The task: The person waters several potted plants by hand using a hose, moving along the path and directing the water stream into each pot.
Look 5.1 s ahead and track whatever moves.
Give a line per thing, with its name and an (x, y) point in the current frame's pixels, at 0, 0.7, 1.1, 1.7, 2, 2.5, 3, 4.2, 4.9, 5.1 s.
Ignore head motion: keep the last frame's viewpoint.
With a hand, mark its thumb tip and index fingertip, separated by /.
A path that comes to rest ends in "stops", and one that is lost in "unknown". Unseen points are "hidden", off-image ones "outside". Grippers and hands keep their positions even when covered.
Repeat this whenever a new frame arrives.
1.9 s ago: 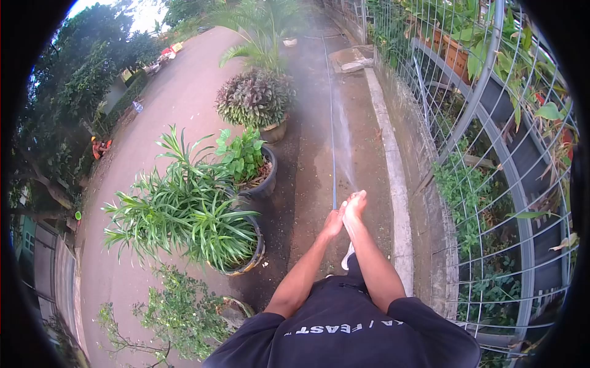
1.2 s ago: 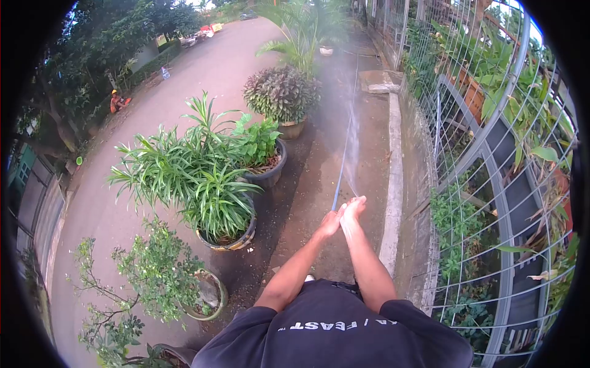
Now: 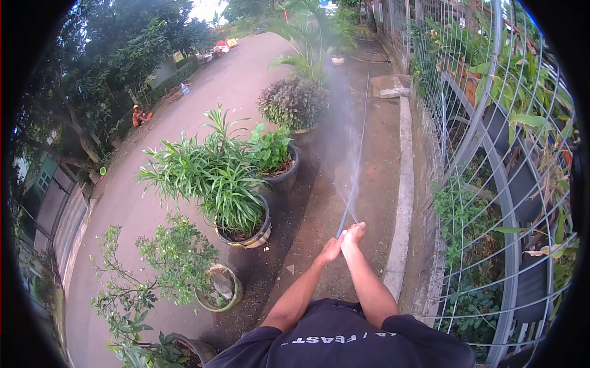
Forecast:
blue garden hose: (347, 208) (322, 212) (304, 227) (289, 249) (287, 249) (304, 256) (317, 273) (293, 294) (262, 298) (260, 298)
left hand: (344, 230)/(344, 248) (314, 235)/(319, 251) (299, 251)/(302, 268) (286, 272)/(289, 286) (285, 274)/(286, 288) (303, 282)/(303, 294) (314, 300)/(314, 309) (286, 318)/(289, 328) (259, 322)/(263, 330) (255, 323)/(260, 330)
right hand: (363, 222)/(352, 227) (339, 226)/(327, 230) (325, 243)/(314, 246) (313, 265)/(302, 267) (310, 266)/(298, 270) (328, 273)/(317, 278) (339, 287)/(328, 293) (313, 306)/(303, 309) (286, 315)/(274, 317) (281, 316)/(270, 316)

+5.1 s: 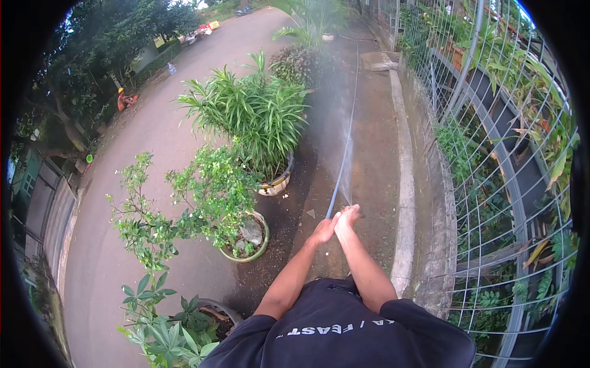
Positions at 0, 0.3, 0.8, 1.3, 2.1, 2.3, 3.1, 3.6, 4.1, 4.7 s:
blue garden hose: (336, 189) (332, 188) (335, 187) (335, 186) (334, 187) (334, 188) (334, 188) (332, 195) (337, 192) (366, 205)
left hand: (338, 213)/(334, 231) (334, 213)/(331, 232) (337, 212)/(334, 230) (338, 210)/(334, 228) (337, 212)/(334, 227) (336, 211)/(333, 227) (336, 212)/(333, 230) (339, 219)/(334, 237) (343, 218)/(337, 235) (373, 232)/(363, 246)
right hand: (357, 204)/(347, 208) (354, 204)/(343, 208) (357, 204)/(347, 207) (358, 203)/(348, 203) (355, 204)/(347, 207) (355, 204)/(347, 206) (356, 205)/(348, 208) (359, 213)/(349, 215) (362, 209)/(353, 212) (391, 222)/(384, 226)

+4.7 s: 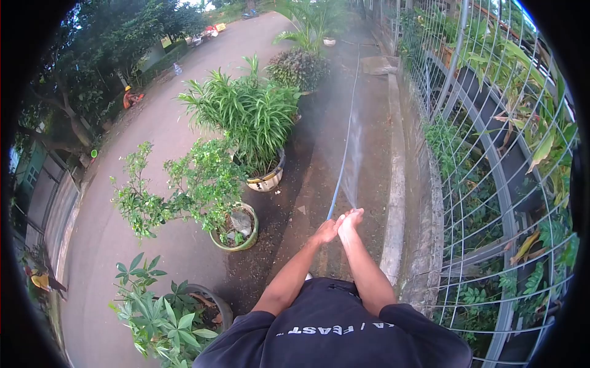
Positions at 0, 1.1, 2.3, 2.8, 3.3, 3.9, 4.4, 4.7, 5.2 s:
blue garden hose: (336, 190) (332, 223) (283, 264) (283, 271) (315, 286) (321, 310) (317, 316) (294, 318) (271, 329)
left hand: (342, 216)/(335, 232) (331, 250)/(327, 262) (284, 294)/(284, 303) (285, 301)/(285, 307) (319, 317)/(316, 319) (321, 336)/(320, 336) (315, 341)/(314, 342) (294, 343)/(296, 343) (275, 352)/(278, 351)
right hand: (362, 208)/(354, 211) (353, 240)/(343, 243) (309, 284)/(299, 287) (311, 291)/(299, 293) (346, 306)/(333, 309) (345, 325)/(332, 330) (337, 329)/(327, 332) (319, 337)/(307, 339) (297, 352)/(284, 354)

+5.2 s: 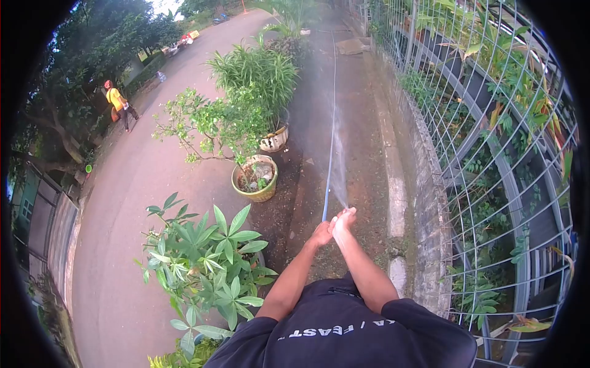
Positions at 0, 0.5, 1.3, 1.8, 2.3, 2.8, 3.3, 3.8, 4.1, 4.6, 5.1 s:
blue garden hose: (327, 191) (320, 205) (325, 209) (353, 219) (357, 241) (359, 253) (321, 277) (309, 291) (301, 293) (299, 300) (315, 302)
left hand: (335, 218)/(334, 230) (330, 232)/(328, 245) (338, 236)/(339, 243) (364, 248)/(359, 255) (369, 270)/(363, 276) (364, 280)/(359, 286) (330, 306)/(327, 308) (317, 317)/(318, 319) (310, 319)/(312, 320) (309, 325)/(309, 327) (330, 329)/(331, 326)
right hand: (355, 207)/(345, 212) (350, 221)/(339, 226) (359, 224)/(348, 229) (383, 235)/(373, 240) (386, 255)/(378, 261) (384, 268)/(375, 275) (349, 291)/(339, 296) (337, 308)/(326, 313) (331, 311)/(320, 315) (327, 319)/(317, 323) (353, 319)/(341, 324)

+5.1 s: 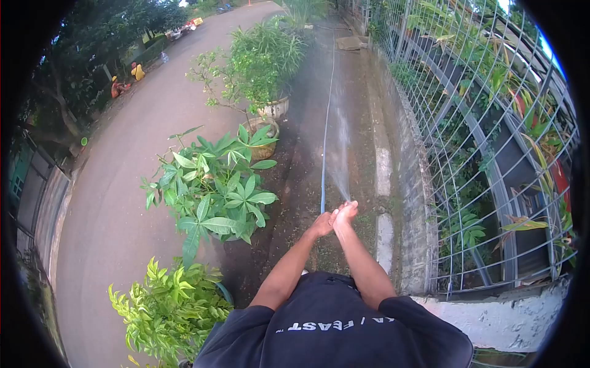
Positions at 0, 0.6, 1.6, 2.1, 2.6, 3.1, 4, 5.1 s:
blue garden hose: (324, 184) (342, 192) (354, 217) (333, 228) (304, 250) (295, 266) (296, 273) (321, 320)
left hand: (337, 209)/(335, 222) (351, 219)/(348, 228) (359, 243)/(356, 252) (337, 260)/(337, 265) (313, 281)/(319, 278) (303, 294)/(308, 296) (300, 302)/(306, 300) (323, 344)/(323, 340)
right hand: (357, 201)/(347, 204) (370, 209)/(360, 214) (377, 232)/(366, 236) (354, 245)/(344, 249) (333, 270)/(323, 274) (321, 289)/(311, 292) (320, 292)/(309, 296) (338, 331)/(331, 336)

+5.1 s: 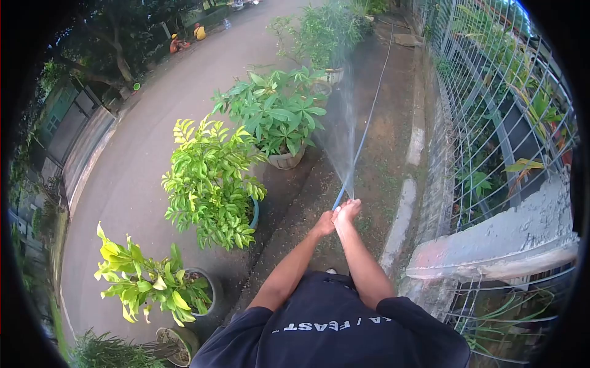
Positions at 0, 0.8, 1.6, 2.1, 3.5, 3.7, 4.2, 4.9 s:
blue garden hose: (345, 183) (308, 188) (280, 220) (292, 227) (311, 280) (299, 283) (256, 304) (253, 315)
left hand: (342, 209)/(341, 218) (299, 215)/(308, 221) (279, 247)/(287, 255) (297, 258)/(300, 266) (306, 305)/(309, 304) (292, 310)/(302, 305) (251, 327)/(263, 322) (250, 337)/(260, 334)
right hand: (357, 200)/(350, 202) (320, 208)/(310, 211) (302, 241)/(293, 243) (324, 253)/(313, 253) (327, 305)/(316, 306) (316, 309)/(305, 309) (274, 326)/(263, 326) (274, 335)/(262, 333)

